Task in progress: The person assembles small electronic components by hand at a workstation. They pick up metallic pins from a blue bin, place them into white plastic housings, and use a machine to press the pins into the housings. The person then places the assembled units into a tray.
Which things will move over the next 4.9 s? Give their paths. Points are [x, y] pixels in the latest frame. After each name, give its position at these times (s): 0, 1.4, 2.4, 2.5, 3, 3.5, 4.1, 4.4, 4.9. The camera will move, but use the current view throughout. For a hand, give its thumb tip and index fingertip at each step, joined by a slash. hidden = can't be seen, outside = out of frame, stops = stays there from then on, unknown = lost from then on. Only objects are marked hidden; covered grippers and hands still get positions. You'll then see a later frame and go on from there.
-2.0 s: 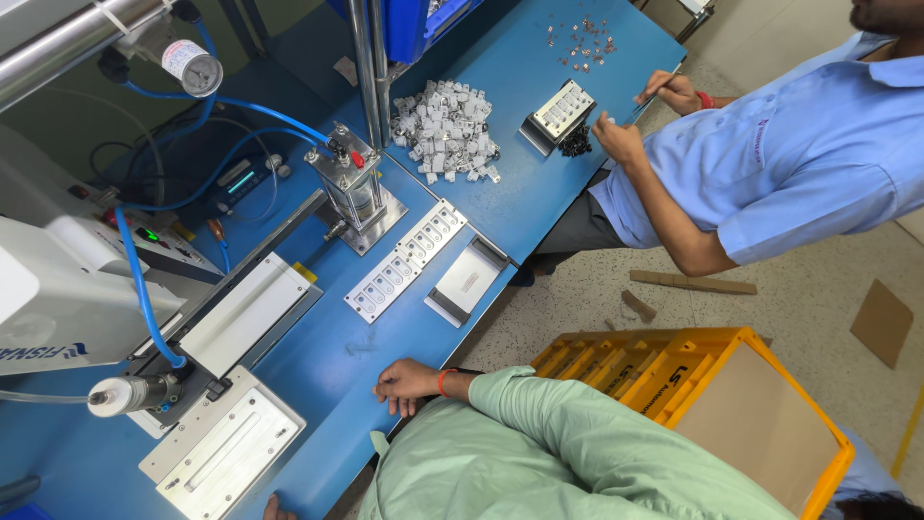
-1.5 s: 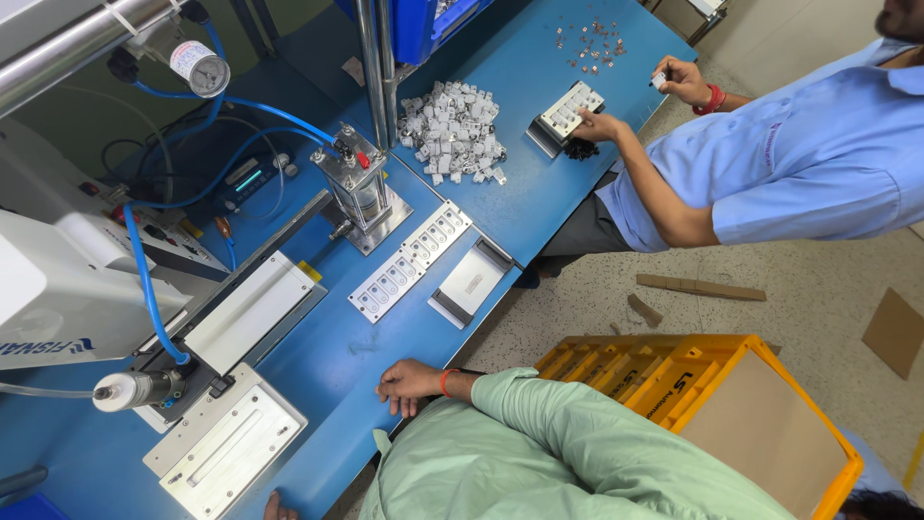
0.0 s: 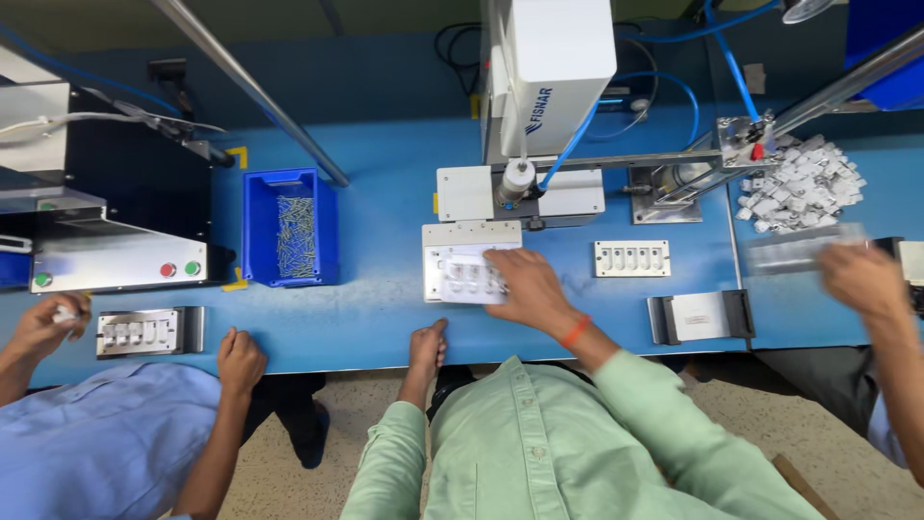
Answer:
empty five-slot metal fixture plate: [139, 332] [139, 332] [139, 332] [139, 332] [139, 332] [139, 332] [139, 332] [398, 310] [500, 299]
handful of small metal pins: hidden [412, 386] hidden hidden [462, 335] [466, 330] [436, 343] [409, 353] [416, 340]
left hand: [446, 316]/[439, 339] [396, 351]/[408, 357] [432, 335]/[435, 320] [439, 338]/[443, 323] [486, 335]/[486, 318] [478, 325]/[486, 312] [438, 339]/[446, 327] [409, 354]/[419, 343] [413, 340]/[424, 334]
right hand: [496, 305]/[491, 254] [574, 151]/[574, 123] [606, 285]/[606, 279] [567, 315]/[565, 309] [497, 328]/[488, 311] [488, 320]/[485, 311] [474, 342]/[472, 329] [456, 348]/[432, 318] [528, 309]/[530, 291]

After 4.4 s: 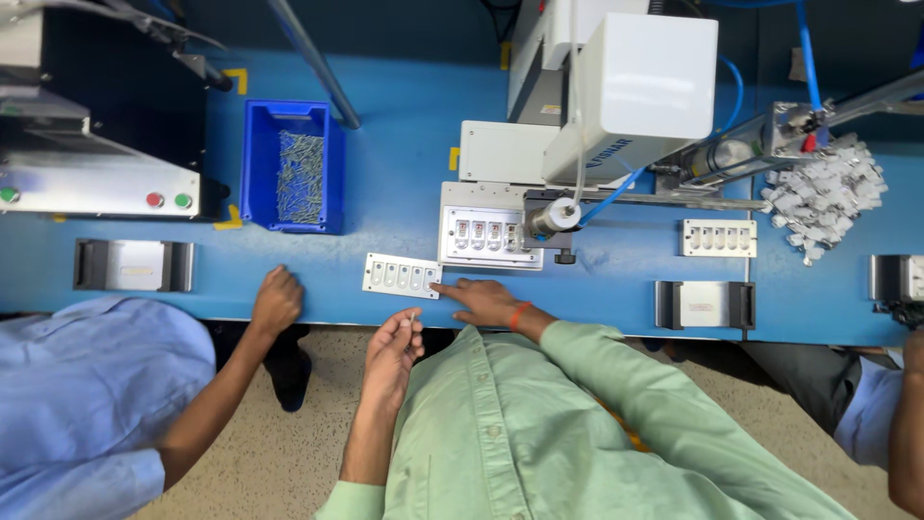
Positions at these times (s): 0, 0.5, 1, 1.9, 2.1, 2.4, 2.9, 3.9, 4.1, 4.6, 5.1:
empty five-slot metal fixture plate: [401, 276] [508, 277] [649, 244] stops
handful of small metal pins: [409, 322] [417, 309] [502, 305] [507, 305] [499, 312] [495, 313] [500, 310] [532, 293] [518, 304] [509, 305] [520, 301]
left hand: [409, 323]/[419, 312] [414, 309]/[425, 303] [500, 304]/[510, 305] [511, 303]/[522, 298] [505, 309]/[513, 299] [500, 309]/[507, 303] [502, 307]/[512, 302] [535, 293]/[547, 290] [519, 304]/[537, 289] [509, 307]/[518, 282] [519, 302]/[529, 270]
right hand: [456, 319]/[433, 285] [533, 285]/[536, 266] [557, 308]/[556, 292] [574, 269]/[577, 262] [562, 250]/[564, 244] [556, 248]/[558, 242] [556, 245]/[559, 240] [570, 274]/[570, 264] [561, 250]/[565, 242] [556, 245]/[560, 241] [554, 301]/[559, 283]

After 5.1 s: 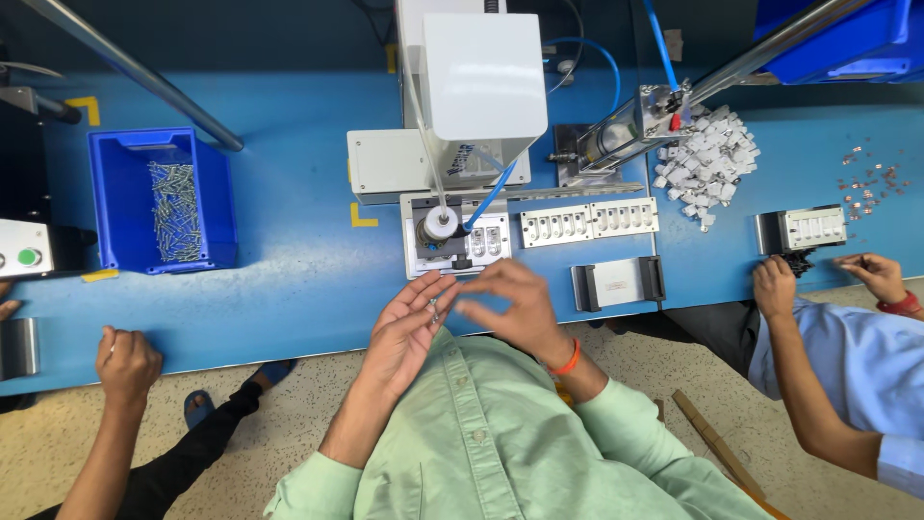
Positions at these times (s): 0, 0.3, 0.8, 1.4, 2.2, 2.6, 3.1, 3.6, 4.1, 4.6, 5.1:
metal fixture plate loaded with white housings: [461, 243] [461, 243] [461, 243] [461, 243] [461, 243] [461, 243] [461, 243] [461, 243] [461, 243] [263, 308] outside
handful of small metal pins: [433, 308] [441, 303] [442, 299] [422, 314] [415, 314] [413, 325] [359, 304] [376, 303] hidden hidden hidden
left hand: [432, 309]/[439, 273] [439, 306]/[448, 271] [455, 308]/[441, 284] [426, 312]/[418, 296] [414, 314]/[417, 291] [413, 323]/[413, 296] [360, 300]/[359, 291] [380, 308]/[373, 296] [350, 299]/[354, 291] [327, 339]/[305, 312] [336, 348]/[318, 312]
right hand: [464, 303]/[466, 284] [451, 317]/[451, 302] [479, 280]/[479, 274] [474, 246]/[478, 238] [424, 320]/[416, 304] [421, 329]/[417, 318] [400, 266]/[397, 255] [386, 304]/[379, 289] [378, 263]/[375, 255] [387, 292]/[385, 239] [294, 294]/[274, 238]

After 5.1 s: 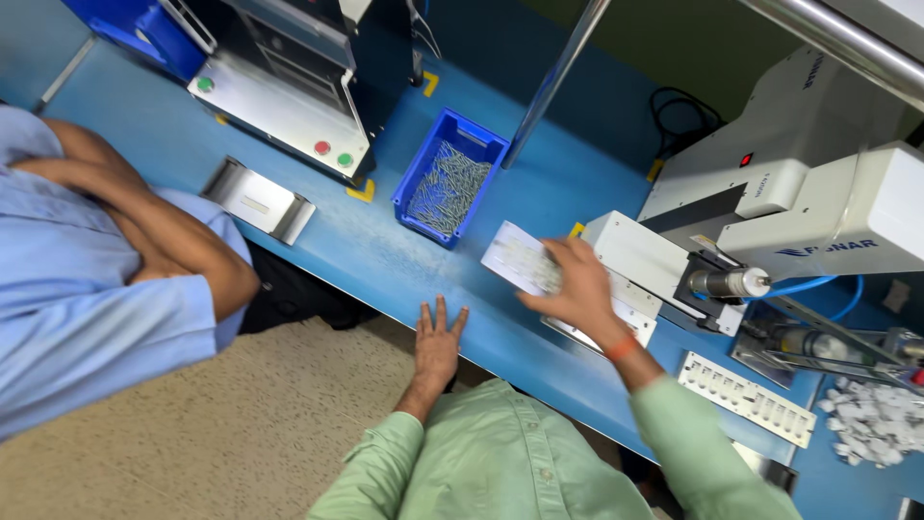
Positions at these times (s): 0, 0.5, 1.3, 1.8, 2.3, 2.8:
metal fixture plate loaded with white housings: [525, 261] [446, 180] [520, 247] stops
left hand: [456, 345]/[465, 307] [440, 349]/[469, 310] [469, 297]/[465, 288] [453, 212]/[462, 197] [467, 172]/[463, 176] [456, 171]/[461, 178]
right hand: [524, 293]/[542, 244] [438, 218]/[457, 164] [617, 394]/[608, 411] stops

